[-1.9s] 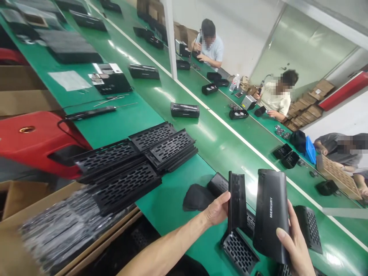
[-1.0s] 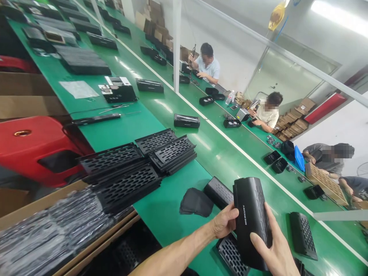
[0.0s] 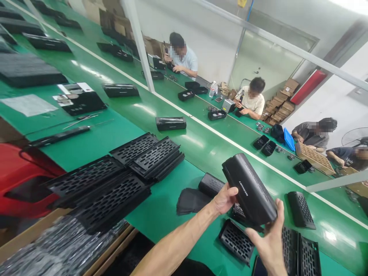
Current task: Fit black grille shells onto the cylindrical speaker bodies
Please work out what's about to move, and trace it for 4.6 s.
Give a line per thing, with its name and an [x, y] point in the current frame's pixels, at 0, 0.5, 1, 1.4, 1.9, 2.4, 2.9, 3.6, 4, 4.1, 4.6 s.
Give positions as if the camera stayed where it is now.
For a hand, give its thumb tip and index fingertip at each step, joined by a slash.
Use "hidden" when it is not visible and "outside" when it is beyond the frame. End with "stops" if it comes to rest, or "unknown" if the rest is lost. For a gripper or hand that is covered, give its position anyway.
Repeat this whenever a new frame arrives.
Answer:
black Merkury speaker body: [251, 189] [270, 202] [275, 203] [268, 202] [247, 208] [247, 209] [255, 215] [256, 216] [255, 219] [253, 218] [249, 222]
black perforated grille shell: [241, 196] [261, 209] [267, 211] [264, 215] [243, 222] [244, 223] [252, 230] [253, 230] [251, 233] [249, 231] [245, 237]
left hand: [239, 190]/[245, 183] [239, 187]/[249, 151] [246, 192]/[255, 157] [236, 183]/[247, 178] [245, 220]/[245, 185] unknown

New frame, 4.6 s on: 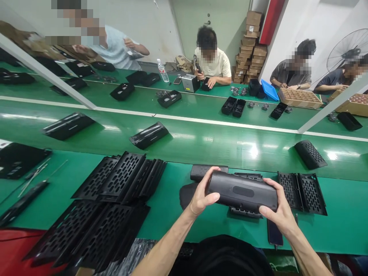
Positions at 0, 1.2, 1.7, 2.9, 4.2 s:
black Merkury speaker body: [242, 191] [239, 225] [239, 226] [244, 229] outside
black perforated grille shell: [241, 205] [238, 243] [238, 243] [241, 247] outside
left hand: [218, 195]/[219, 169] [213, 226]/[215, 201] [215, 232]/[216, 203] [221, 232]/[221, 200] outside/[259, 239]
right hand: [260, 205]/[266, 180] [261, 235]/[261, 214] [260, 239]/[259, 213] [265, 244]/[265, 222] [296, 273]/outside

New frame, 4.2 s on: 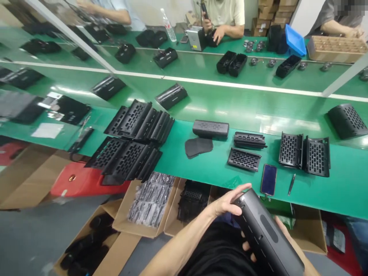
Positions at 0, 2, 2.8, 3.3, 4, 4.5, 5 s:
black Merkury speaker body: [268, 232] [245, 232] [236, 213] [233, 209] [238, 220] [242, 219] [251, 230]
black perforated grille shell: [255, 242] [242, 232] [243, 211] [234, 206] [235, 231] [239, 229] [245, 231]
left hand: [239, 213]/[248, 186] [238, 190]/[241, 184] [234, 186]/[232, 177] [229, 201]/[225, 179] [232, 209]/[238, 204] [239, 222]/[241, 205] [241, 203]/[241, 182]

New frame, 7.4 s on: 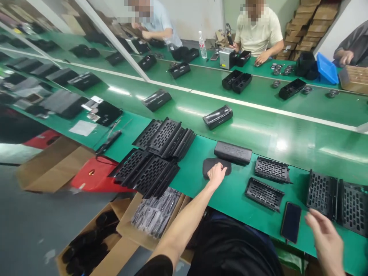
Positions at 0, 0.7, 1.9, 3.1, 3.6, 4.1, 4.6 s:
black perforated grille shell: [265, 194] [265, 194] [256, 195] [253, 193] [252, 191] [250, 185] [249, 181]
black mesh fabric sheet: [216, 167] [235, 186] [256, 195] [254, 192] [253, 190] [250, 182] [249, 178]
left hand: [225, 169]/[224, 170] [238, 192]/[237, 196] [244, 185]/[241, 183] [236, 181]/[236, 178] [235, 182]/[235, 176] [233, 176]/[235, 171] [231, 175]/[233, 169]

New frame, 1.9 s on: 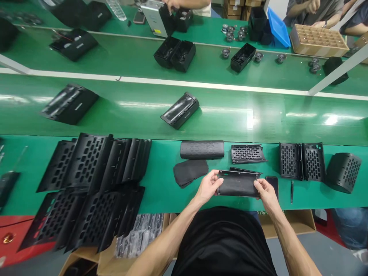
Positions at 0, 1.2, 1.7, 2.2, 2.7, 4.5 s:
black perforated grille shell: [237, 183] [234, 184] [233, 183] [229, 178] [227, 174] hidden
black Merkury speaker body: [180, 110] [180, 110] [180, 110] [180, 110] [180, 110] [242, 159]
black mesh fabric sheet: [237, 186] [234, 186] [233, 185] [230, 179] [228, 175] hidden
left hand: [224, 179]/[221, 176] [214, 180]/[214, 174] [213, 182]/[213, 172] [209, 177]/[211, 168] [207, 176]/[209, 167] unknown
right hand: [253, 181]/[256, 185] [252, 179]/[253, 183] [253, 176]/[252, 180] [251, 170]/[252, 177] [247, 166]/[249, 173] [272, 143]/[231, 151]

